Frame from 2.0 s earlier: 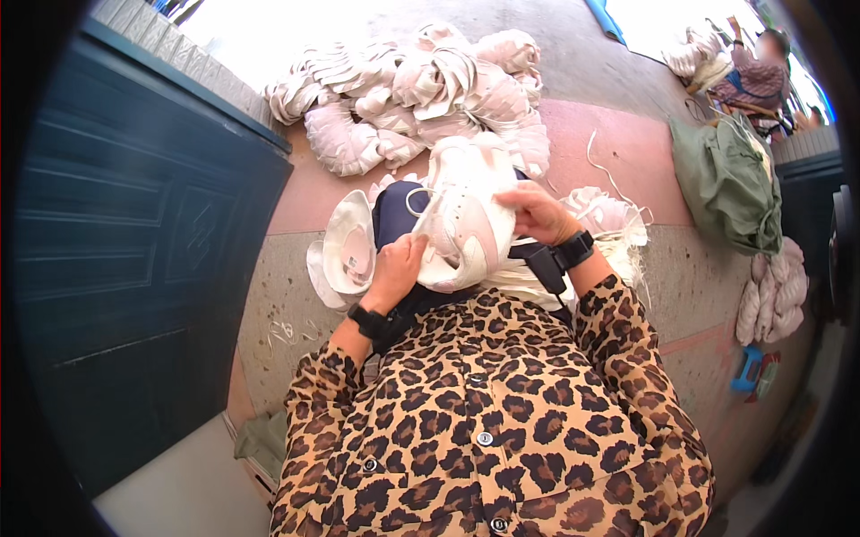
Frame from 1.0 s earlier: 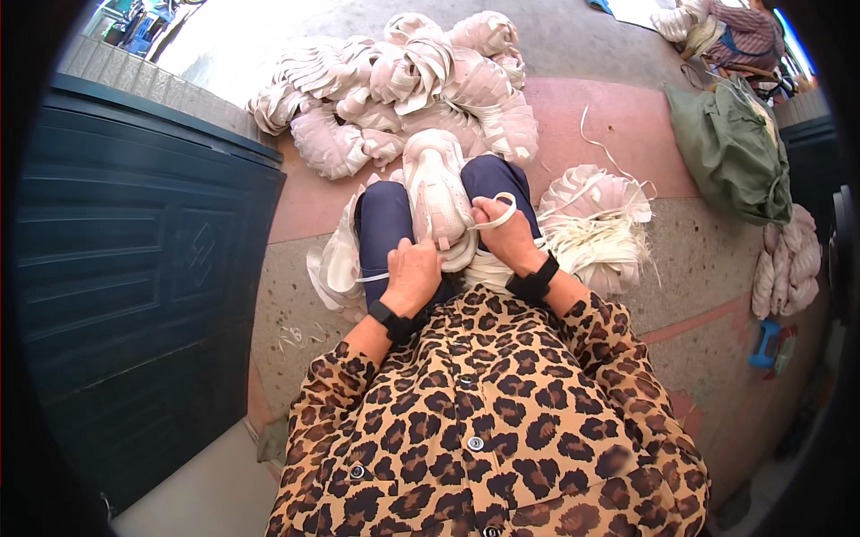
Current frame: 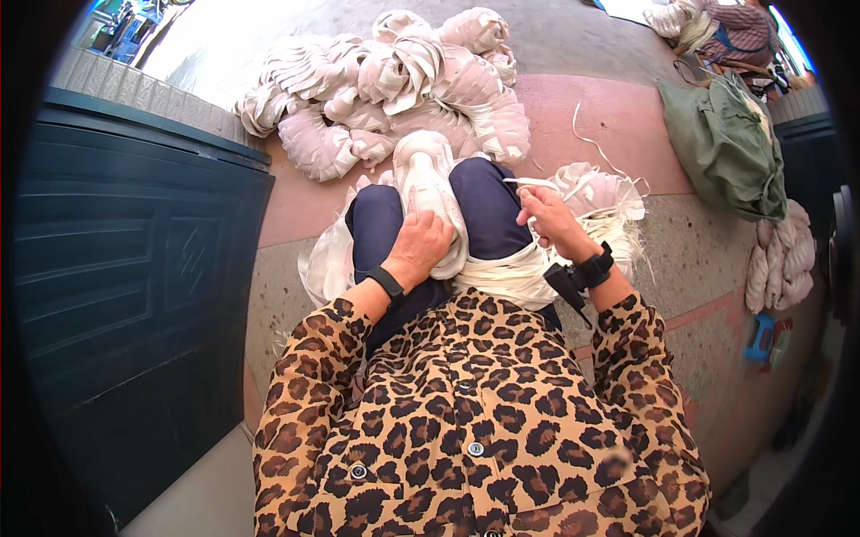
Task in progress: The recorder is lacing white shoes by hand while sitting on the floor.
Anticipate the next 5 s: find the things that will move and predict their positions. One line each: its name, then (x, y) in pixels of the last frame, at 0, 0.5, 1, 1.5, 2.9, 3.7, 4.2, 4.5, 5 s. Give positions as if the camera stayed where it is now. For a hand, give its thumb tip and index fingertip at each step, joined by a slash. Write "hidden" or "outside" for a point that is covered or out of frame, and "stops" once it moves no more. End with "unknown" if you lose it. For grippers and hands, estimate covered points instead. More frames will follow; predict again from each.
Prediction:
white flat shoelace: (527, 184) (516, 225) (460, 239) (481, 204) (424, 179) (424, 185) (429, 188) (420, 190) (478, 160)
left hand: (439, 238)/(439, 234) (444, 254)/(446, 248) (442, 225)/(448, 222) (422, 191)/(421, 185) (423, 194)/(415, 184) (133, 312)/(137, 311) (179, 230)/(181, 224) (380, 207)/(384, 204) (403, 196)/(405, 196)
right hand: (522, 195)/(516, 204) (460, 238)/(453, 219) (462, 226)/(455, 233) (483, 149)/(477, 140) (436, 186)/(429, 179) (666, 174)/(660, 178) (642, 146)/(633, 133) (471, 218)/(457, 195) (758, 113)/(743, 78)

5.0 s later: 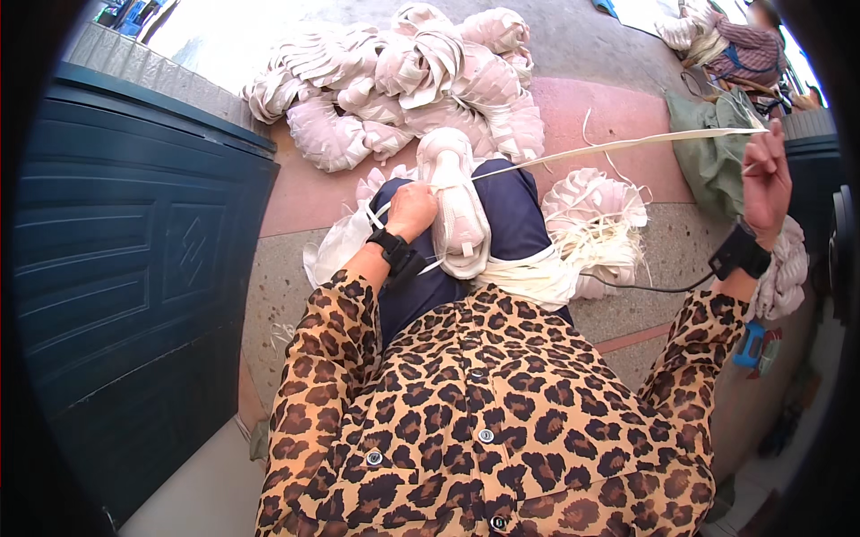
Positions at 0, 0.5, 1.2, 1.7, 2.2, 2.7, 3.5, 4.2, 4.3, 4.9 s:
white flat shoelace: (517, 165) (474, 187) (455, 186) (455, 186) (454, 186) (450, 189) stops
left hand: (426, 192)/(428, 193) (437, 195)/(436, 195) (446, 208)/(426, 199) (439, 206)/(430, 200) stops
right hand: (775, 149)/(766, 117) (515, 190)/(509, 191) (483, 164)/(484, 169) (480, 182)/(485, 187) (473, 179)/(473, 180) (469, 185)/(467, 184) (475, 195)/(473, 192) stops

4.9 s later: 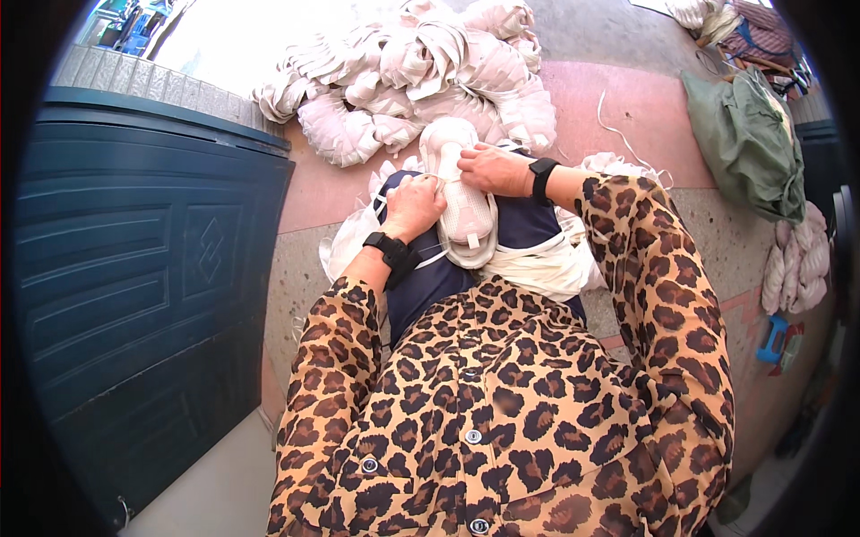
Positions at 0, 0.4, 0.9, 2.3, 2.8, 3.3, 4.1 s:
white flat shoelace: (451, 181) (443, 185) (444, 183) (459, 177) (514, 128) (548, 127) (555, 97)
left hand: (438, 195)/(433, 190) (435, 196)/(431, 189) (437, 194)/(438, 186) (437, 169)/(431, 162) (442, 159)/(442, 157) (469, 170)/(477, 152) (491, 151)/(490, 142)
right hand: (477, 184)/(474, 179) (453, 189)/(455, 184) (456, 193)/(458, 192) (472, 169)/(464, 176) unknown

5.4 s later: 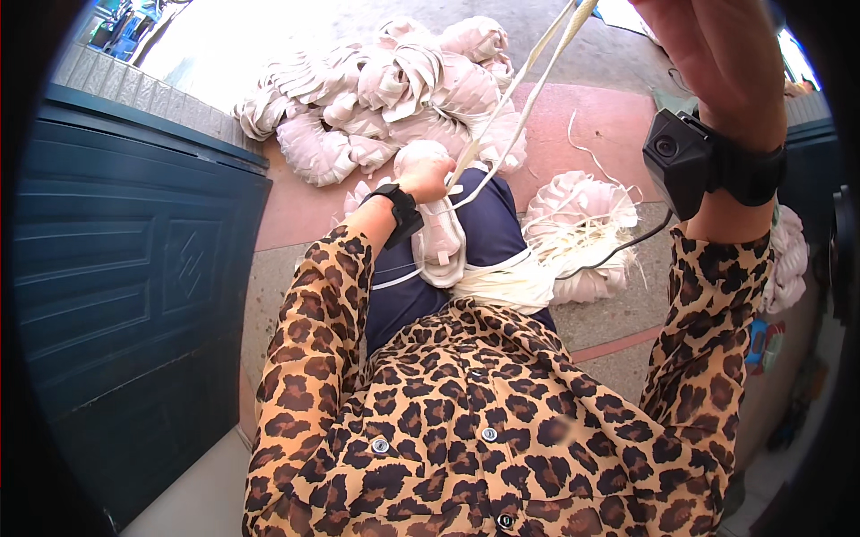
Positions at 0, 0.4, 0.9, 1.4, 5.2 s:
white flat shoelace: (490, 134) (439, 192) (448, 188) (455, 185) (443, 136)
left hand: (440, 179)/(451, 168) (405, 191)/(403, 193) (404, 192)/(413, 195) (409, 196)/(412, 196) (437, 177)/(442, 161)

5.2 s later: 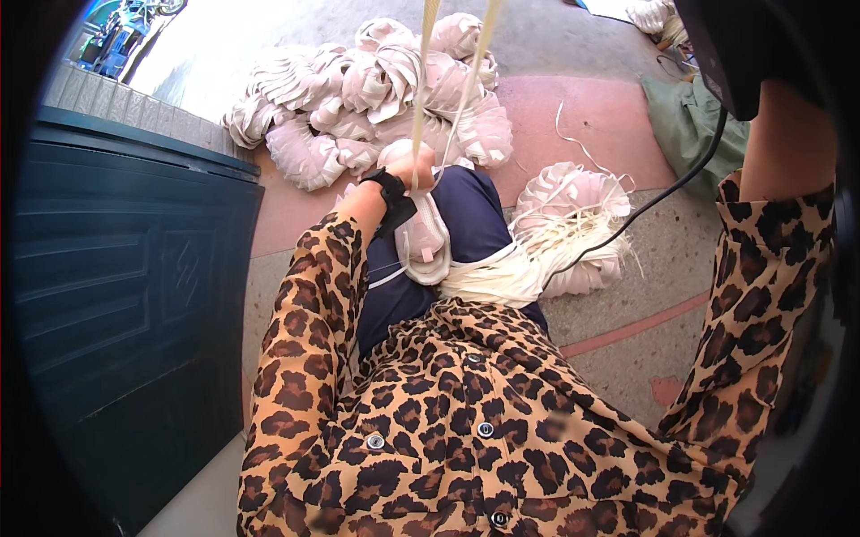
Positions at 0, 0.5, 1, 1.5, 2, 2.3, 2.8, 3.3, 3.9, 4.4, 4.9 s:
white flat shoelace: (427, 134) (418, 150) (415, 191) (416, 201) (415, 199) (412, 201) (417, 197) (415, 202) (428, 198) (411, 187) (482, 164)
left hand: (423, 175)/(428, 160) (398, 179)/(401, 178) (160, 210)/(160, 226) (315, 221)/(315, 225) (396, 221)/(395, 223) (391, 221)/(390, 224) (401, 211)/(397, 213) (400, 222)/(392, 216) (422, 203)/(412, 194) (424, 166)/(415, 160) (402, 180)/(409, 170)

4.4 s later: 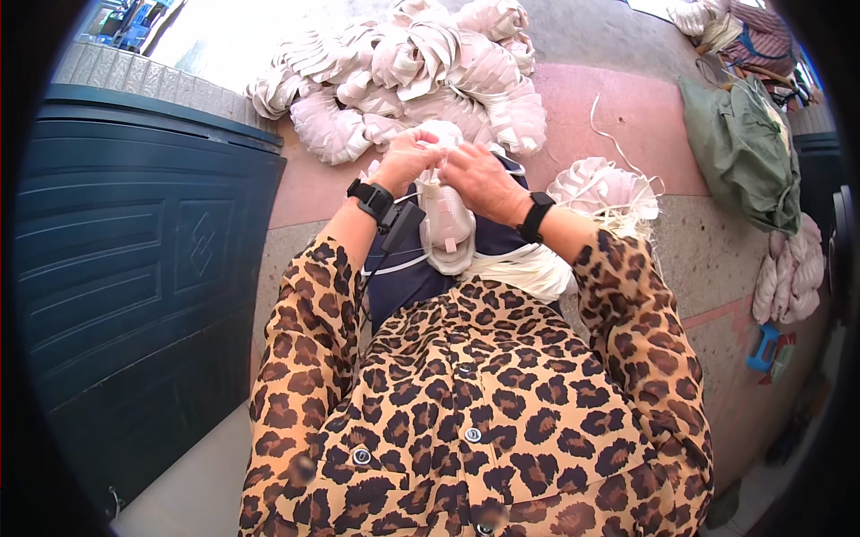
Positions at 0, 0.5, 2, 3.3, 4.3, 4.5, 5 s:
white flat shoelace: (434, 170) (511, 155) (509, 148) (440, 187) stops
left hand: (450, 150)/(442, 143) (426, 162)/(434, 151) (468, 193)/(470, 190) (418, 209)/(416, 209) (420, 206)/(419, 204) (416, 208)/(416, 205) (432, 215)/(416, 214)
right hand: (455, 178)/(450, 174) (709, 31)/(702, 30) unknown

